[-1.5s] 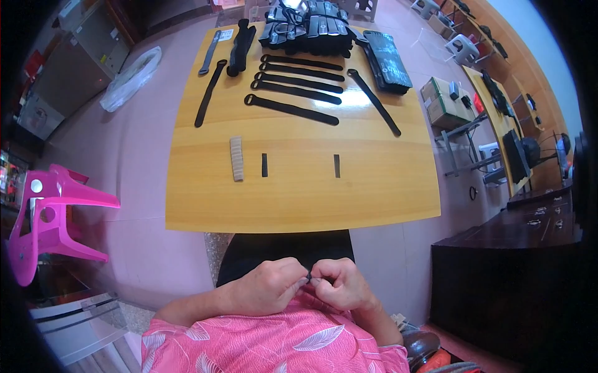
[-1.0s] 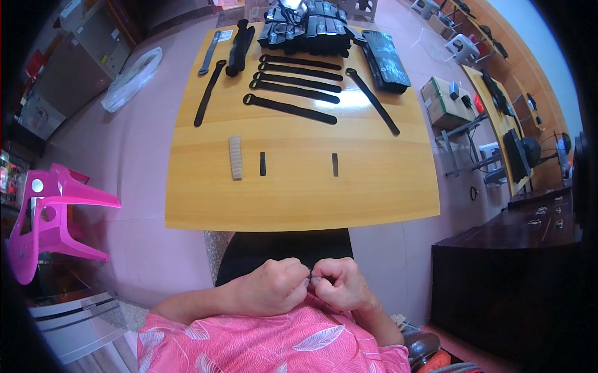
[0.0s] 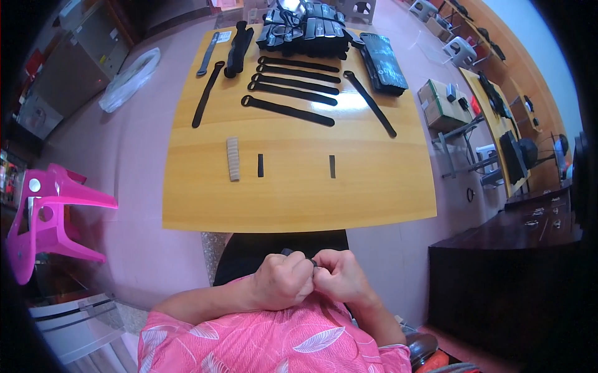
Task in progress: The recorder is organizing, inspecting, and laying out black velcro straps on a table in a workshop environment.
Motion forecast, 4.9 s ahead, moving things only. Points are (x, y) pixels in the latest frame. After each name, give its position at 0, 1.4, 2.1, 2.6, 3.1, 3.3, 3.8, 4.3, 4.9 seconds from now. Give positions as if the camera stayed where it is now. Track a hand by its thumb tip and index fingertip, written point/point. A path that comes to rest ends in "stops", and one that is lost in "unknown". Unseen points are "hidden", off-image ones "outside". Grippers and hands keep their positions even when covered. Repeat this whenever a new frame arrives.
black velcro strap: hidden (249, 240) (170, 119) (208, 170) (210, 162) (205, 164) (180, 125) (185, 116) (184, 112)
black velcro strap with white logo: (310, 262) (363, 260) (391, 223) (377, 223) (369, 229) (369, 224) (365, 224) (364, 227) (321, 257)
left hand: (309, 275)/(304, 275) (202, 226)/(199, 233) (130, 145)/(125, 140) (185, 204)/(180, 199) (211, 171)/(202, 173) (205, 172)/(200, 176) (174, 132)/(174, 133) (183, 120)/(182, 123) (307, 247)/(310, 223)
right hand: (317, 270)/(311, 272) (410, 273)/(409, 276) (446, 254)/(433, 262) (432, 246)/(422, 258) (423, 250)/(416, 263) (422, 245)/(413, 257) (422, 243)/(410, 256) (417, 248)/(403, 243) (345, 258)/(344, 268)

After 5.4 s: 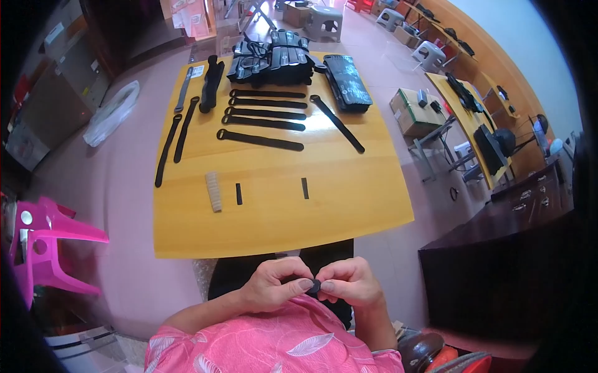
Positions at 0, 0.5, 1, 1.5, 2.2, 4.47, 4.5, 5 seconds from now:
black velcro strap with white logo: (314, 286) (318, 279) (310, 270) (302, 276) (301, 278) (288, 266) stops
left hand: (309, 284)/(312, 283) (315, 280)/(315, 279) (307, 282)/(306, 275) (297, 286)/(300, 280) (298, 282)/(301, 279) (294, 288)/(287, 285) (295, 287)/(287, 285) (295, 282)/(290, 280)
right hand: (323, 286)/(317, 286) (323, 283)/(321, 283) (316, 278)/(319, 281) (310, 283)/(310, 283) (307, 281)/(310, 283) (305, 280)/(305, 280) (305, 279)/(306, 278) (302, 277)/(308, 286)

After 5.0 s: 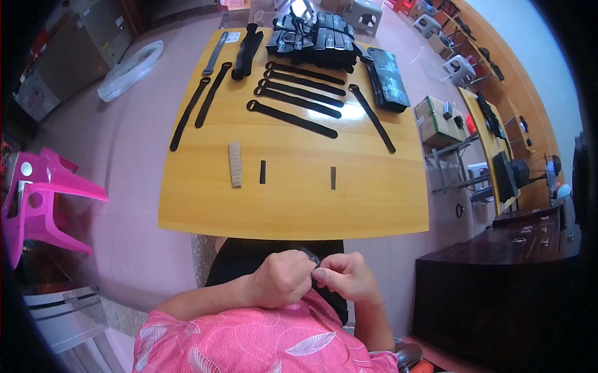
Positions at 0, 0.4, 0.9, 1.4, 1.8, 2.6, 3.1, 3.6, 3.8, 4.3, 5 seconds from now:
black velcro strap with white logo: (313, 259) (306, 256) (312, 270) (324, 273) (334, 260) (481, 231) (417, 182) (409, 178) stops
black velcro strap: hidden hidden hidden (300, 257) (303, 250) (259, 220) (265, 267) (325, 225) (340, 215) (337, 200) (303, 200)
beige ribbed strip: (235, 165) (235, 165) (235, 165) (235, 165) (235, 165) (235, 165) (235, 165) (235, 165) (235, 165) (216, 153) (207, 156)
left hand: (309, 276)/(305, 274) (307, 280)/(301, 279) (298, 275)/(298, 271) (290, 255)/(290, 261) (292, 239)/(307, 245) (201, 220)/(215, 229) (203, 261)/(215, 270) (282, 273)/(291, 264) (318, 272)/(322, 260) (219, 178)/(221, 165) (254, 177)/(259, 176)
right hand: (316, 271)/(320, 282) (316, 274)/(322, 280) (323, 285)/(336, 288) (346, 288)/(356, 289) (343, 287)/(339, 254) (486, 234)/(478, 239) (418, 202)/(419, 188) (391, 232)/(389, 219) (338, 245)/(325, 238) (358, 227)/(348, 226) (349, 219)/(340, 213)

